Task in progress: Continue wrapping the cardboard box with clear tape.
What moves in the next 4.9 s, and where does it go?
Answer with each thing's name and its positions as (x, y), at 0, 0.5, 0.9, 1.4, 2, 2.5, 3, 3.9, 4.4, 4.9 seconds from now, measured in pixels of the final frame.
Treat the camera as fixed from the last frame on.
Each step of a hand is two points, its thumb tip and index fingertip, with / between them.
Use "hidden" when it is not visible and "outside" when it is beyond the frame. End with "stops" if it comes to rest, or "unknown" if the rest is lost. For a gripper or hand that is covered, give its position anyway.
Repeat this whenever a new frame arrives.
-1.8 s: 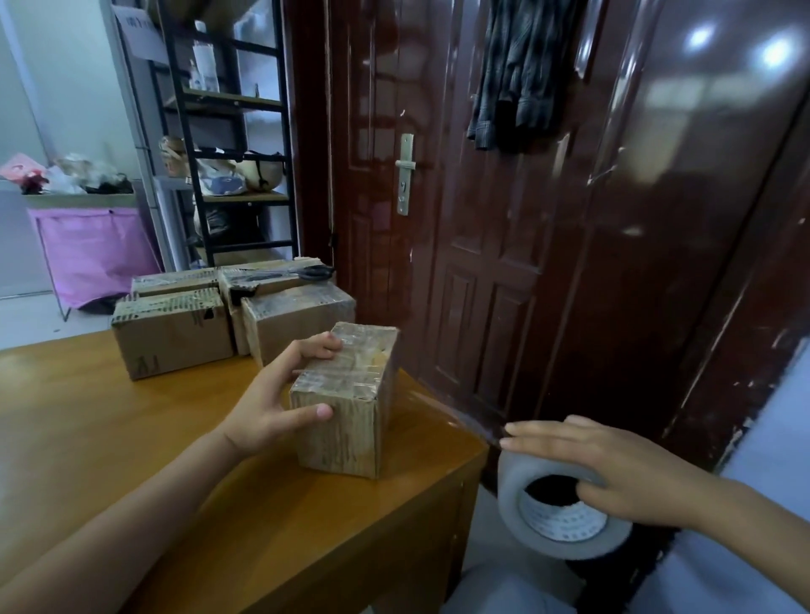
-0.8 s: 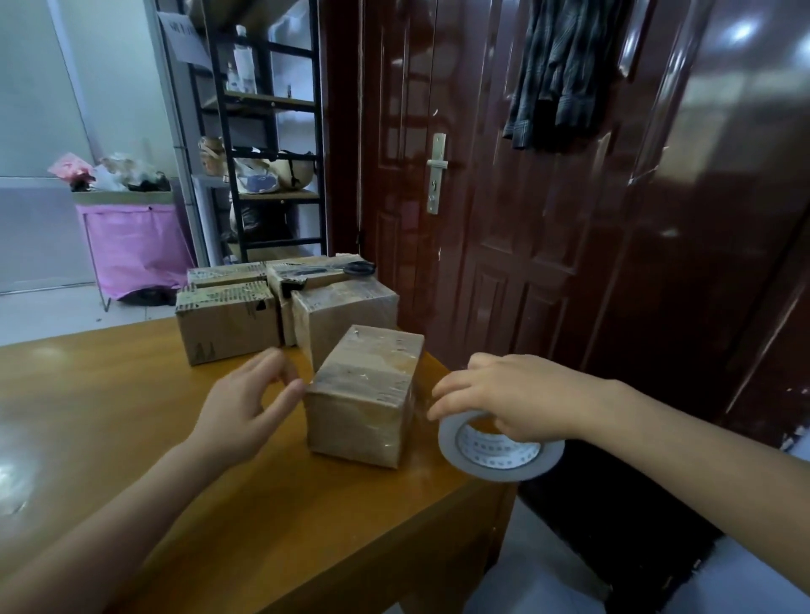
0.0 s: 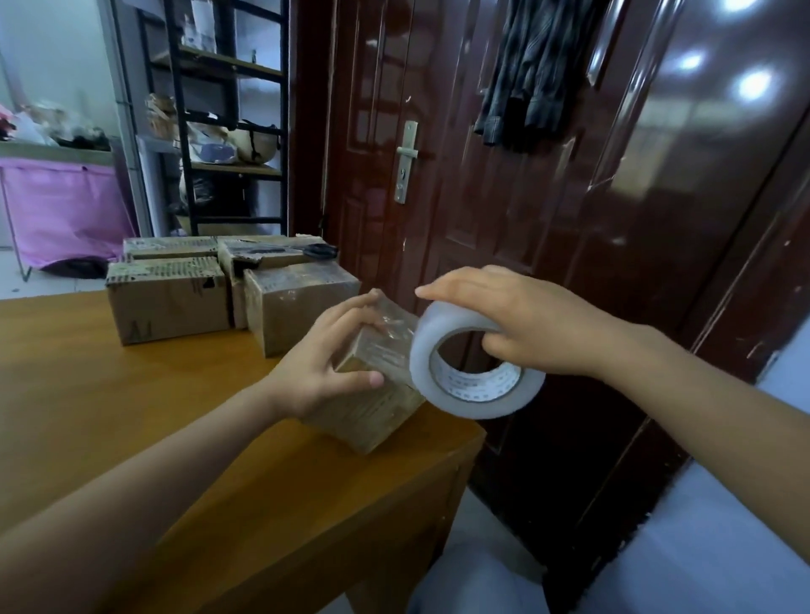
small taped cardboard box: (370, 386) (337, 391) (341, 375) (350, 375) (377, 380) (386, 370) (379, 362) (394, 350) (399, 341) (384, 321)
roll of clear tape: (477, 358) (404, 314) (476, 370) (560, 467) (601, 424) (539, 414) (517, 418) (507, 387) (498, 377) (458, 312)
left hand: (392, 377)/(396, 327) (335, 369)/(336, 327) (333, 369)/(331, 316) (341, 380)/(352, 323) (388, 404)/(421, 321) (383, 395)/(376, 320) (369, 384)/(358, 326) (417, 380)/(380, 339) (425, 352)/(389, 306) (382, 325)/(376, 277)
right hand: (489, 329)/(412, 285) (422, 329)/(460, 265) (507, 373)/(467, 313) (582, 447)/(512, 413) (620, 404)/(550, 365) (557, 392)/(490, 366) (526, 390)/(461, 366) (526, 384)/(512, 341) (517, 378)/(507, 326) (479, 311)/(444, 254)

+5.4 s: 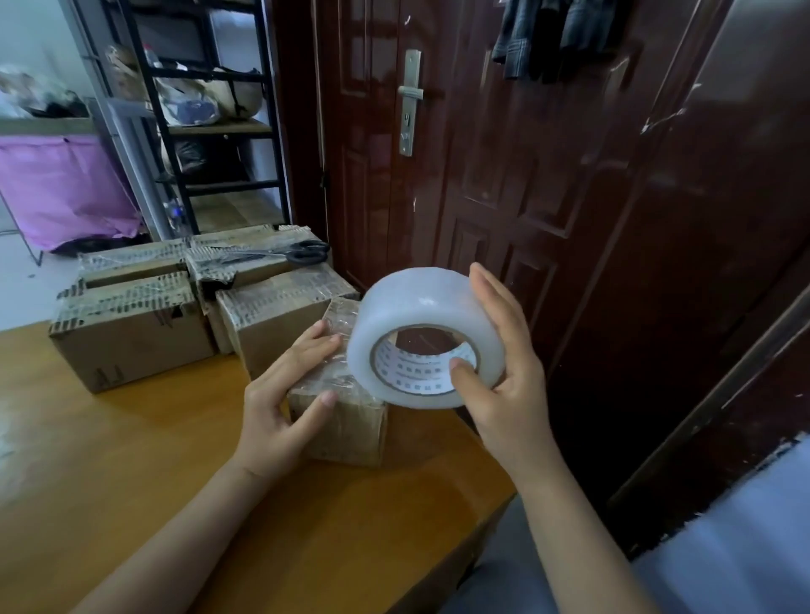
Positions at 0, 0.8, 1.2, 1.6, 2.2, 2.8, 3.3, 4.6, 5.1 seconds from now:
small taped cardboard box: (342, 392) (368, 392) (369, 390) (352, 382) (388, 393) (389, 394) (392, 397) stops
roll of clear tape: (425, 339) (537, 409) (631, 477) (586, 428) (562, 446) (577, 381) (561, 390) (571, 447) (518, 398)
left hand: (340, 379)/(340, 335) (368, 415)/(354, 361) (368, 409)/(358, 362) (316, 409)/(313, 356) (307, 399)/(292, 431) (434, 443)/(450, 348) (437, 441)/(463, 342) (448, 432)/(461, 351) (417, 422)/(407, 339)
right hand: (449, 358)/(463, 273) (572, 394)/(500, 345) (641, 442)/(561, 398) (581, 386)/(513, 366) (549, 395)/(460, 394) (568, 340)/(467, 350) (583, 356)/(484, 364) (581, 405)/(498, 385) (532, 361)/(444, 334)

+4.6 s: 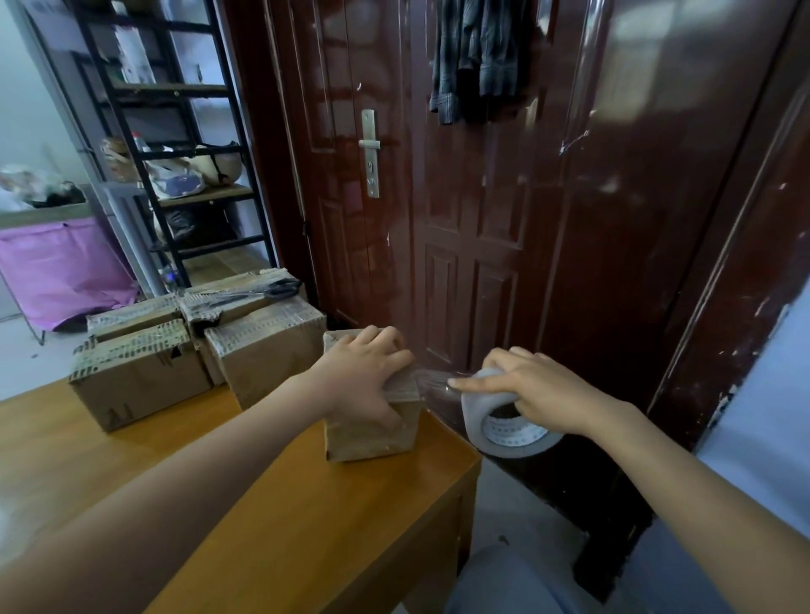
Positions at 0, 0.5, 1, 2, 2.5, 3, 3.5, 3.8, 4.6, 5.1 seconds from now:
small taped cardboard box: (372, 399) (363, 393) (323, 401) (318, 399) (320, 399) (325, 400) (315, 413) (300, 432) (309, 413) (323, 402)
roll of clear tape: (511, 414) (457, 376) (392, 349) (415, 404) (418, 409) (433, 390) (367, 361) (316, 361) (429, 425) (418, 432)
left hand: (411, 419)/(417, 351) (373, 404)/(363, 342) (309, 410)/(292, 350) (288, 401)/(303, 378) (348, 395)/(330, 333) (346, 448)/(345, 367) (314, 419)/(305, 364) (289, 423)/(282, 367) (280, 415)/(289, 379) (350, 465)/(328, 390)
right hand: (519, 380)/(443, 370) (468, 347)/(390, 333) (418, 341)/(421, 286) (443, 400)/(418, 352) (444, 412)/(432, 365) (461, 393)/(442, 341) (384, 349)/(378, 295) (334, 374)/(342, 306) (459, 420)/(385, 381) (445, 429)/(382, 380)

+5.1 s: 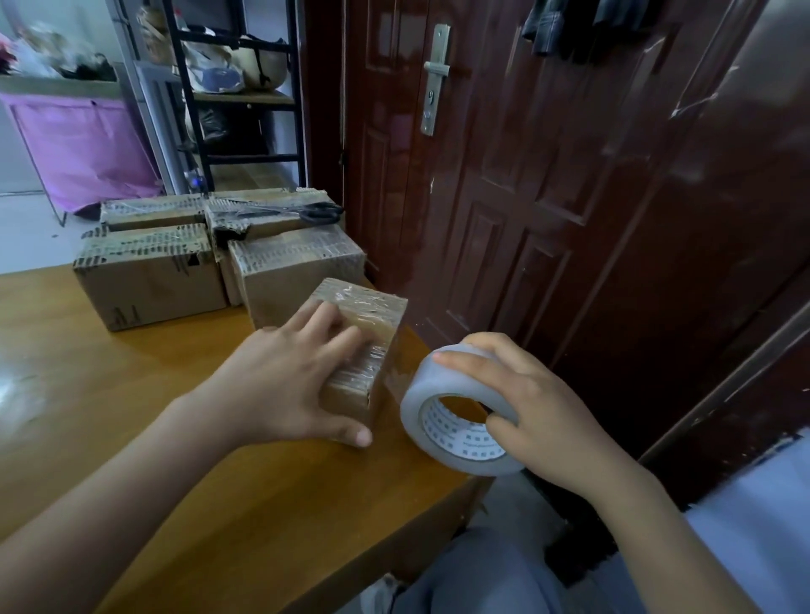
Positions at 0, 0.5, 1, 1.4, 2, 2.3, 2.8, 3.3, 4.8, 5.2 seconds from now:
small taped cardboard box: (352, 351) (348, 359) (331, 366) (326, 372) (338, 355) (344, 358) (346, 364) (333, 374) (378, 370) (350, 383)
roll of clear tape: (463, 411) (495, 381) (385, 291) (382, 296) (483, 407) (487, 408) (425, 326) (401, 322) (514, 362) (391, 308)
left hand: (379, 432)/(361, 339) (386, 411)/(413, 322) (334, 362)/(335, 292) (334, 363)/(342, 292) (331, 365)/(344, 326) (400, 418)/(420, 307) (339, 388)/(329, 317) (324, 381)/(333, 311) (407, 388)/(434, 309) (356, 385)/(347, 285)
right hand: (492, 413)/(435, 344) (527, 377)/(456, 307) (405, 282)/(395, 206) (408, 321)/(407, 236) (519, 409)/(451, 347) (515, 408)/(450, 348) (446, 315)/(415, 238) (434, 341)/(429, 261) (555, 370)/(494, 288) (393, 287)/(357, 214)

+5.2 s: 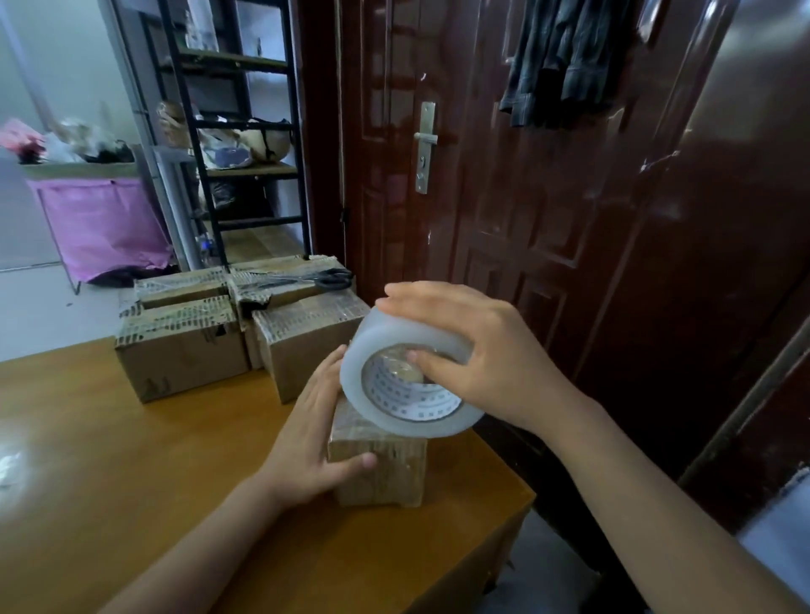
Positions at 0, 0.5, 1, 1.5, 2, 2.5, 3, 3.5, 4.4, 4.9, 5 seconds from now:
small taped cardboard box: (377, 443) (382, 424) (335, 416) (329, 420) (305, 431) (302, 442) (369, 415) (374, 415) (364, 401) stops
roll of clear tape: (413, 373) (539, 459) (452, 436) (455, 463) (415, 447) (414, 463) (415, 514) (426, 549) (434, 527) (434, 533) (435, 534)
left hand: (383, 445)/(369, 351) (378, 449)/(371, 378) (309, 449)/(315, 379) (287, 462)/(298, 399) (278, 494)/(295, 433) (314, 473)/(307, 349) (366, 412)/(387, 369) (363, 394)/(389, 369) (374, 433)/(373, 404) stops
right hand: (413, 353)/(379, 295) (550, 438)/(467, 428) (480, 422)/(395, 386) (464, 420)/(374, 410) (432, 438)/(357, 395) (408, 452)/(351, 381) (395, 517)/(393, 430) (390, 523)/(377, 440) (338, 272)/(330, 272) (336, 278)/(333, 265) (347, 267)/(341, 252)

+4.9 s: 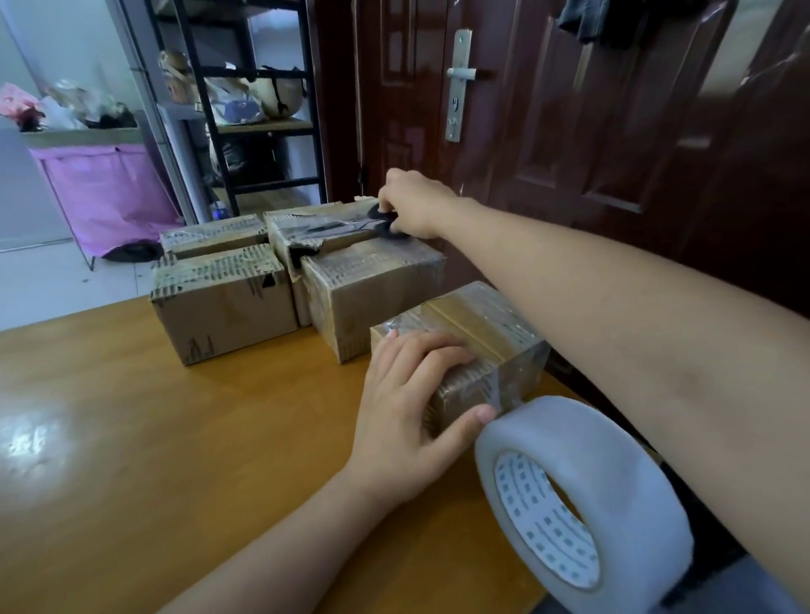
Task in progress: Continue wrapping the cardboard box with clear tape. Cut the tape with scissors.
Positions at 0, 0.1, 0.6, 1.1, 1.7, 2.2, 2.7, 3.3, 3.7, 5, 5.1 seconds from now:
small taped cardboard box: (462, 352) (466, 351) (480, 353) (485, 356) (486, 354) (487, 355) (487, 355) (487, 356) (487, 356) stops
black-handled scissors: (361, 222) (373, 212) (597, 290) (583, 337) (554, 348) (548, 350) (546, 350) (545, 350) (546, 350) (552, 246) (500, 214)
right hand: (391, 219)/(385, 205) (406, 203)/(397, 186) (571, 303)/(613, 270) (614, 355)/(622, 315) (578, 349)/(576, 324) (573, 351)/(575, 330) (574, 352)/(572, 331) (570, 353)/(568, 330) (571, 352)/(570, 331) (549, 274)/(560, 242) (510, 241)/(512, 214)

